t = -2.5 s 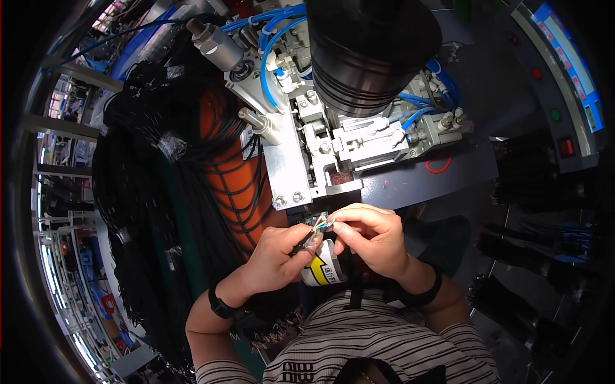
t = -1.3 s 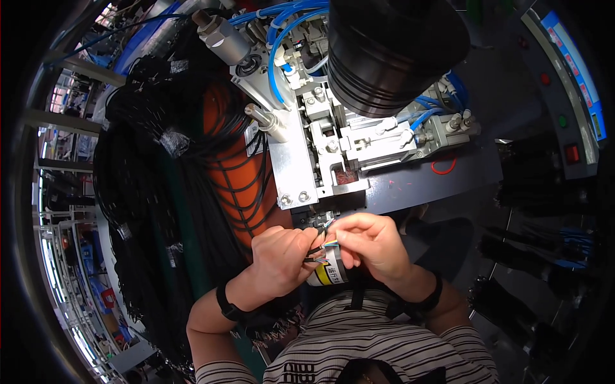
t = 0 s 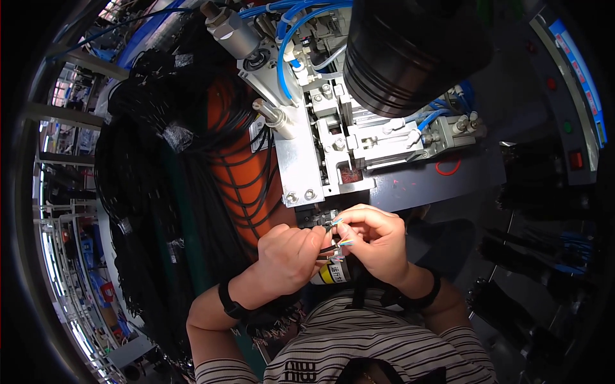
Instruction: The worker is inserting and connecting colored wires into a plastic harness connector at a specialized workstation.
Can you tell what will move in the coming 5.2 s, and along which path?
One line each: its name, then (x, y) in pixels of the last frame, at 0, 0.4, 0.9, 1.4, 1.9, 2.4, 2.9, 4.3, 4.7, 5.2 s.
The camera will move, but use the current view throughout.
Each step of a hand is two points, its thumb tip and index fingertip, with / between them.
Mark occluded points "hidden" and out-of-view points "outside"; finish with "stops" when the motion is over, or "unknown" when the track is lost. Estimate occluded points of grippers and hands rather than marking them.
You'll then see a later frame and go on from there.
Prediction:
black cables with colored wire ends: (323, 231) (326, 225) (327, 218) (328, 217) (328, 216) (327, 217) (315, 219) (327, 230) stops
left hand: (329, 245)/(321, 232) (316, 243)/(321, 218) (315, 247)/(332, 219) (318, 245)/(333, 214) (318, 243)/(333, 216) (312, 245)/(331, 216) (297, 241)/(310, 217) (328, 241)/(328, 226) (329, 244)/(323, 232) (331, 244)/(326, 233)
right hand: (338, 231)/(335, 222) (342, 225)/(341, 216) (344, 218)/(344, 212) (348, 217)/(344, 211) (345, 215)/(348, 211) (343, 217)/(346, 215) (342, 216)/(343, 211) (346, 222)/(339, 214) (343, 225)/(338, 217) (341, 222)/(343, 217)

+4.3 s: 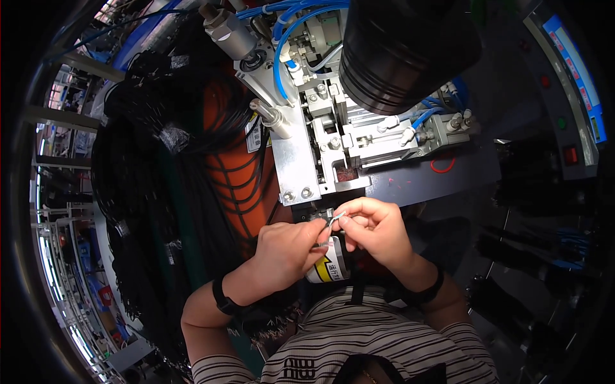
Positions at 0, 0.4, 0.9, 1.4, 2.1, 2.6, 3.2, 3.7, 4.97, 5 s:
black cables with colored wire ends: (323, 228) (323, 229) (323, 227) (324, 220) (323, 215) (307, 217) (300, 232) (307, 229) (321, 234) (321, 233)
left hand: (324, 239)/(324, 224) (325, 243)/(319, 230) (328, 242)/(322, 231) (315, 242)/(322, 216) (316, 242)/(327, 214) (281, 238)/(296, 213) (310, 239)/(307, 227) (314, 237)/(314, 223) (317, 240)/(324, 223) (317, 241)/(324, 224)
right hand: (341, 220)/(334, 212) (339, 223)/(333, 215) (337, 221)/(339, 215) (340, 220)/(341, 214) (341, 214)/(340, 208) (336, 215)/(338, 207) (326, 232)/(320, 220) (333, 221)/(326, 216) (338, 223)/(336, 218) (339, 224)/(336, 219)

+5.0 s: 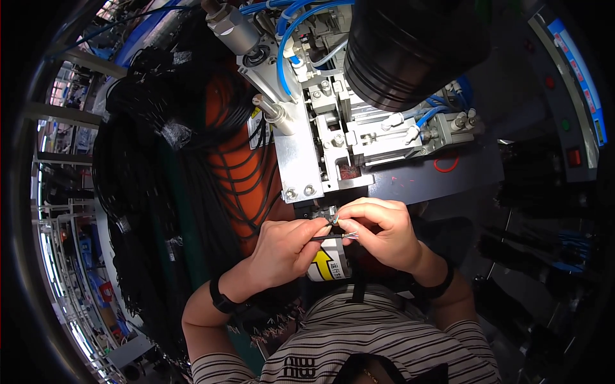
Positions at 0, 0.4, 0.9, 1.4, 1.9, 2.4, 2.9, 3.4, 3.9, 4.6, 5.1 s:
black cables with colored wire ends: (324, 231) (325, 228) (325, 225) (325, 216) stops
right hand: (342, 222)/(339, 217) (341, 224)/(340, 219) (342, 221)/(339, 217) (343, 215)/(345, 213) (342, 210)/(344, 206) (344, 210)/(344, 206) (343, 210)/(343, 206) (342, 213)/(342, 206) (341, 212)/(343, 206) (343, 211)/(344, 203) (340, 211)/(342, 210)

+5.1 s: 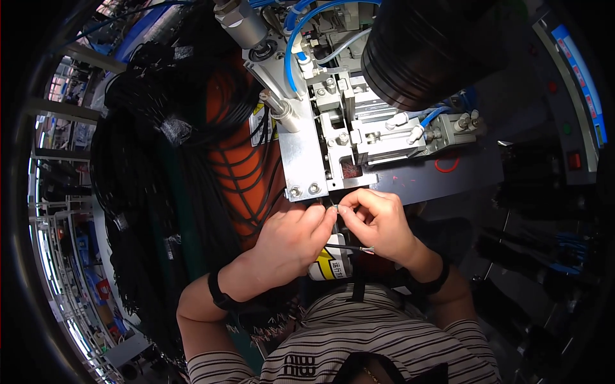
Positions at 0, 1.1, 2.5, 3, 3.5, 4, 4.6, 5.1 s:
black cables with colored wire ends: (329, 212) (338, 224) (333, 217) (326, 218) (327, 218) (328, 218) (329, 212) (329, 211)
left hand: (316, 241)/(334, 211) (326, 230)/(332, 231) (329, 223)/(331, 214) (331, 227)/(327, 223) (332, 227)/(326, 223) (322, 226)/(324, 223) (321, 228)/(327, 213) (319, 241)/(333, 213)
right hand: (342, 210)/(344, 208) (341, 230)/(341, 211) (350, 212)/(347, 206) (343, 221)/(336, 212) (340, 220)/(336, 211) (341, 219)/(342, 210) (347, 214)/(347, 209) (344, 211)/(345, 206)

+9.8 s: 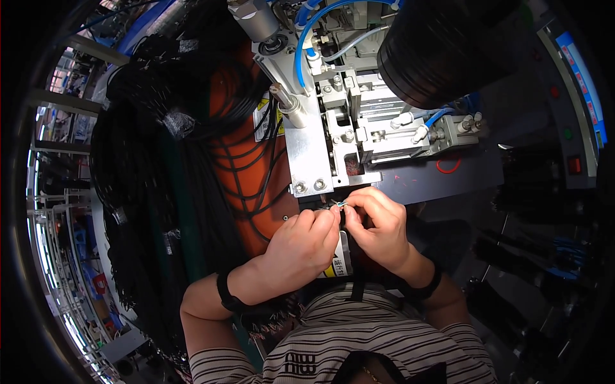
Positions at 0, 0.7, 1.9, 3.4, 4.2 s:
black cables with colored wire ends: (331, 206) (331, 206) (313, 203) hidden hidden
taped bundle of black cables: (208, 206) (208, 206) (208, 206) (229, 198) (233, 192)
left hand: (328, 232)/(335, 209) (327, 234)/(336, 208) (288, 226)/(299, 205) (291, 256)/(298, 239) (297, 236)/(305, 215)
right hand: (350, 207)/(350, 200) (348, 205)/(349, 197) (345, 209)/(350, 207) (314, 280)/(298, 279) (338, 242)/(324, 224)

